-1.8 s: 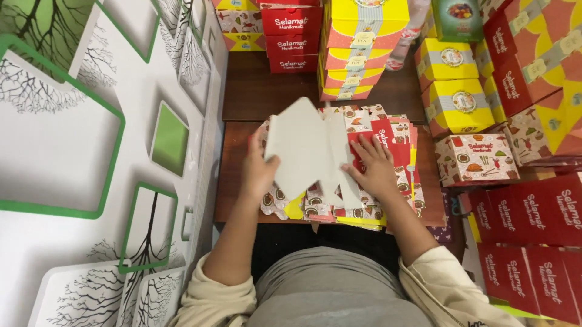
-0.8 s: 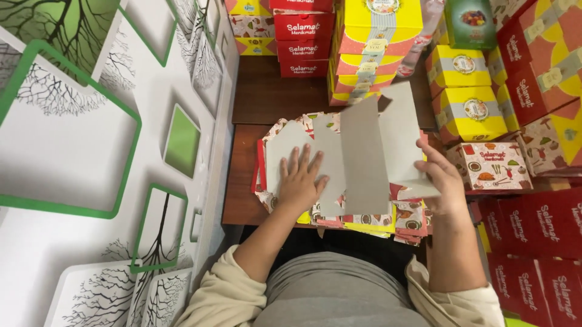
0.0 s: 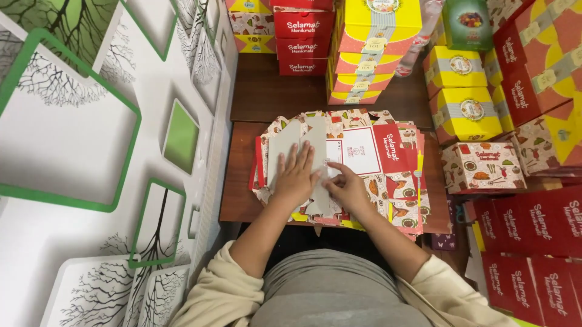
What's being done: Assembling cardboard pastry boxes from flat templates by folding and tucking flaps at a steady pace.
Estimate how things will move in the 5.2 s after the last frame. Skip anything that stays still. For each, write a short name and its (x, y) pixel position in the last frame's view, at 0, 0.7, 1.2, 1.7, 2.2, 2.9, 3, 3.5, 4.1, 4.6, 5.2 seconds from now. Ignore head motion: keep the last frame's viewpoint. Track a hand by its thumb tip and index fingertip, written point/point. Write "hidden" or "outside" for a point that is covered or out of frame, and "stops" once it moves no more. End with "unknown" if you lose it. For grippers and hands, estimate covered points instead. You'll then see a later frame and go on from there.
food-print cardboard pastry box (template): (305, 163) (315, 166) (347, 164) (351, 159) (351, 160) (329, 150) (331, 152) (323, 152) (323, 149) stops
left hand: (318, 171)/(311, 148) (291, 154)/(297, 126) (281, 160)/(254, 134) (285, 163)/(280, 152) (281, 155)/(277, 134) (269, 156)/(268, 126) (276, 164)/(272, 129) (329, 208)/(337, 171) (333, 190)/(337, 166) (331, 169)/(321, 168) (331, 171)/(319, 176)
right hand: (325, 186)/(327, 165) (331, 187)/(331, 177) (421, 184)/(419, 173) (327, 189)/(324, 170) (335, 184)/(333, 164) (370, 178)/(368, 167) (371, 184)/(372, 169) (382, 180)/(388, 168) (392, 192)/(388, 181) (386, 183)/(388, 181) (365, 175)/(365, 172)

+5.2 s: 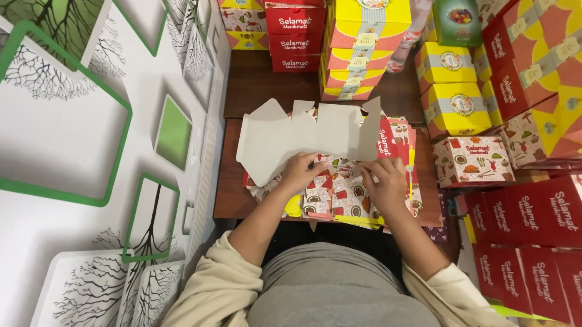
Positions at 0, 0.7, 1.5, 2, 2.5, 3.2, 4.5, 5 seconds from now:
food-print cardboard pastry box (template): (314, 141) (314, 138) (316, 139) (316, 138) (320, 137) (320, 137) (345, 146) (337, 142)
left hand: (326, 165)/(315, 170) (301, 203)/(313, 164) (321, 170)/(321, 167) (326, 167)/(327, 164) (323, 169)/(339, 156) (324, 175)/(343, 161) (319, 158)/(326, 141) (328, 202)/(338, 192)
right hand: (360, 168)/(360, 166) (349, 167)/(350, 162) (346, 166)/(350, 165) (343, 168)/(346, 167) (342, 171)/(344, 170) (340, 172)/(345, 170) (373, 168)/(384, 167) (370, 174)/(365, 163)

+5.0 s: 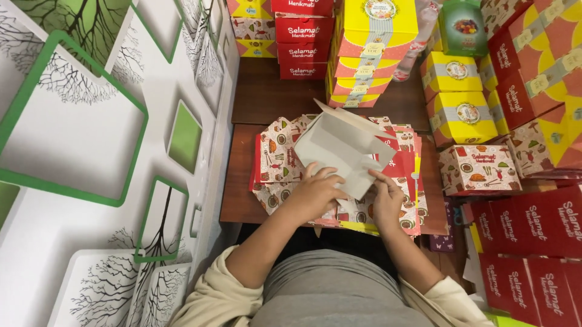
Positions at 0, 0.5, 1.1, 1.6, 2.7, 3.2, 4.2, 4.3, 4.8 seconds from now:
food-print cardboard pastry box (template): (344, 150) (341, 147) (343, 150) (344, 153) (342, 152) (340, 150) (341, 161) stops
left hand: (333, 208)/(344, 199) (331, 211)/(335, 215) (320, 186)/(331, 174) (316, 181)/(328, 170) (316, 190)/(319, 190) (325, 182)/(321, 178) (314, 160)/(313, 142) (310, 164)/(307, 149) (315, 174)/(312, 157)
right hand: (376, 182)/(371, 171) (353, 177)/(353, 177) (359, 182)/(361, 167) (367, 177)/(364, 177) (343, 178)/(347, 179) (340, 178)/(347, 181) (362, 181)/(356, 183) (370, 180)/(359, 179) (373, 172)/(376, 161)

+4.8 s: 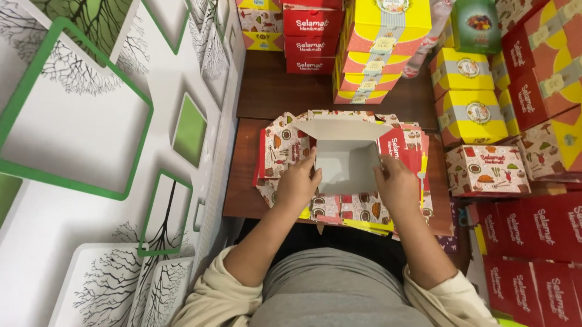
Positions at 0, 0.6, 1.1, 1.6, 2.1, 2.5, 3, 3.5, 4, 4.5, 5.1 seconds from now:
food-print cardboard pastry box (template): (346, 159) (348, 157) (346, 156) (348, 157) (346, 161) (346, 163) (346, 154) (348, 152) (348, 154) (356, 142) outside
left hand: (318, 171)/(316, 153) (322, 162)/(315, 163) (306, 124)/(301, 124) (306, 158)/(308, 149) (312, 177)/(326, 148) (322, 197)/(321, 149) (320, 177)/(322, 168) (319, 171)/(324, 166) (317, 172)/(318, 169) (307, 162)/(303, 145) (311, 166)/(302, 146)
right hand: (376, 170)/(380, 159) (376, 165)/(380, 164) (387, 133)/(406, 114) (386, 161)/(385, 152) (371, 179)/(369, 153) (359, 194)/(368, 155) (363, 181)/(370, 171) (368, 176)/(372, 172) (366, 182)/(369, 175) (386, 168)/(383, 171) (464, 2)/outside

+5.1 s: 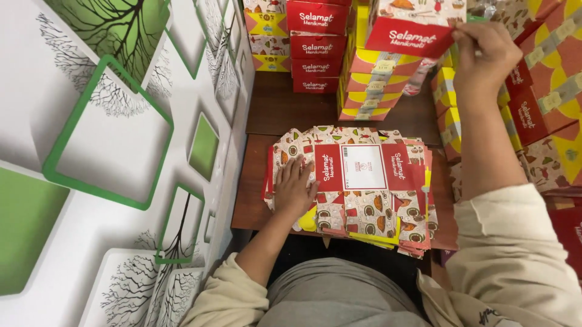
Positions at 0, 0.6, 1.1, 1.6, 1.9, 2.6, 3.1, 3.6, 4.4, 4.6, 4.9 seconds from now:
food-print cardboard pastry box (template): (414, 23) (404, 33) stops
food-print cardboard box template with red panels: (350, 167) (350, 167) (350, 167) (365, 169) (378, 168) (370, 173) (385, 172) hidden (359, 184) (351, 184) (364, 186)
left hand: (318, 180)/(310, 161) (314, 175)/(305, 158) (300, 175)/(281, 155) (304, 177)/(284, 153) (286, 165)/(262, 141) (282, 164)/(267, 145) (282, 164)/(276, 155) (273, 157)/(269, 151) (296, 178)/(290, 160) (307, 178)/(303, 163) (336, 190)/(328, 171)
right hand: (460, 29)/(461, 25) (409, 137)/(418, 127) (398, 183)/(422, 175) (413, 181)/(415, 181) (424, 176)/(425, 168) (420, 180)/(420, 182) (430, 178)/(439, 159) (446, 181)/(464, 157) (399, 185)/(394, 171) (372, 193)/(370, 177) (377, 193)/(370, 177)

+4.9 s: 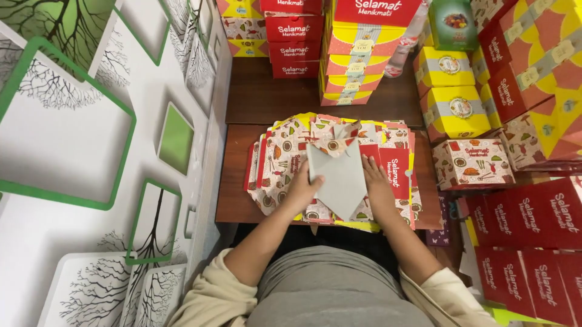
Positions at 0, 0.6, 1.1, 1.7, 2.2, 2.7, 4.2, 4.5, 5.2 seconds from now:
food-print cardboard box template with red panels: (338, 174) (345, 176) (342, 172) (328, 163) (326, 172) (325, 174) (320, 170) (317, 166) (316, 160)
left hand: (323, 178)/(314, 159) (331, 183)/(321, 155) (329, 185)/(323, 156) (304, 167)/(296, 137) (254, 174)/(250, 153) (285, 205)/(298, 181) (306, 210)/(311, 172) (321, 193)/(311, 155) (335, 182)/(328, 161)
right hand: (363, 178)/(356, 162) (351, 175)/(359, 156) (342, 160)/(357, 143) (364, 159)/(373, 139) (396, 169)/(390, 159) (397, 210)/(385, 188) (361, 207)/(355, 175) (355, 186)/(362, 161) (352, 155)/(386, 121)

